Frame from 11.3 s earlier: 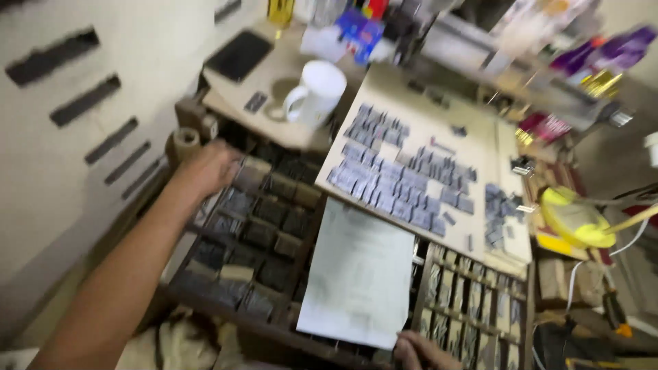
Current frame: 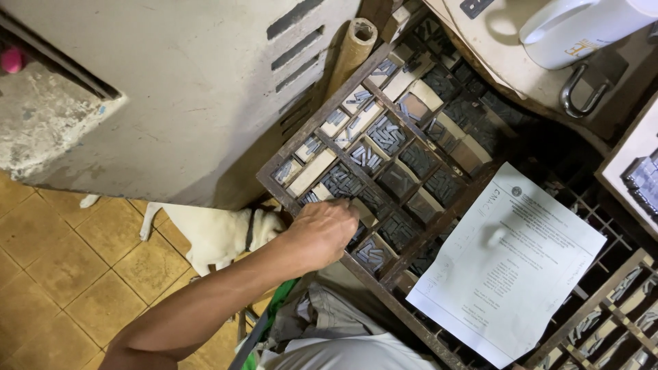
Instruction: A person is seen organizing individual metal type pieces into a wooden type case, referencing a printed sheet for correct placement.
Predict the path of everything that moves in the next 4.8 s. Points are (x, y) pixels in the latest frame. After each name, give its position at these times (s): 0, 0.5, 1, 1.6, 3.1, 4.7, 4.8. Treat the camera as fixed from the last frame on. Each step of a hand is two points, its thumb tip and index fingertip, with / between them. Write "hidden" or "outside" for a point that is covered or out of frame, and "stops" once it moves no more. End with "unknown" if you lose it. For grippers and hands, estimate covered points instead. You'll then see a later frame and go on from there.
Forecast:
left hand: (332, 242)/(334, 239) (389, 311)/(398, 312) (452, 358)/(461, 340) (454, 349)/(462, 334) (455, 350)/(463, 345) outside outside

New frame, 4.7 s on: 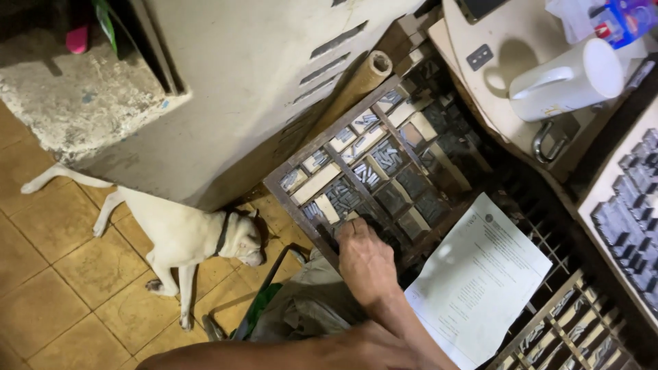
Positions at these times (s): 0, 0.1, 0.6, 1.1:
left hand: outside/(449, 369) outside (327, 252)/(344, 241) (405, 296)/(423, 283)
right hand: (352, 240)/(348, 237) (347, 237)/(349, 238) (409, 272)/(401, 269) (426, 300)/(432, 276)

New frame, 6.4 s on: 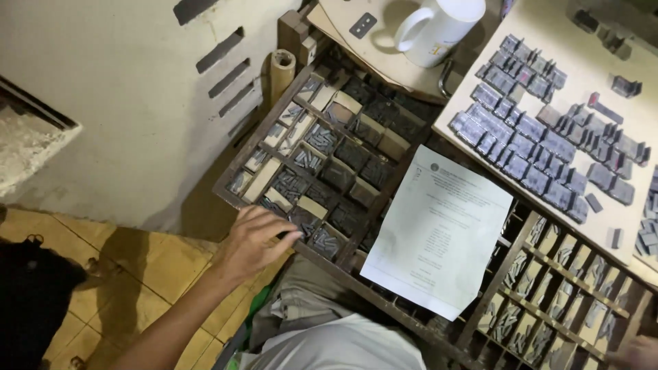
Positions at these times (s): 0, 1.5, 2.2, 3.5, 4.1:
small bunch of metal type pieces: hidden (459, 307) hidden (471, 329) (458, 331)
left hand: (299, 241)/(298, 231) (448, 301)/(450, 298) (434, 333)/(465, 338) (459, 338)/(473, 328) (462, 340)/(475, 317)
right hand: (613, 284)/(599, 287) (472, 322)/(462, 312) (556, 366)/(558, 348) (483, 346)/(483, 338) (480, 348)/(479, 335)

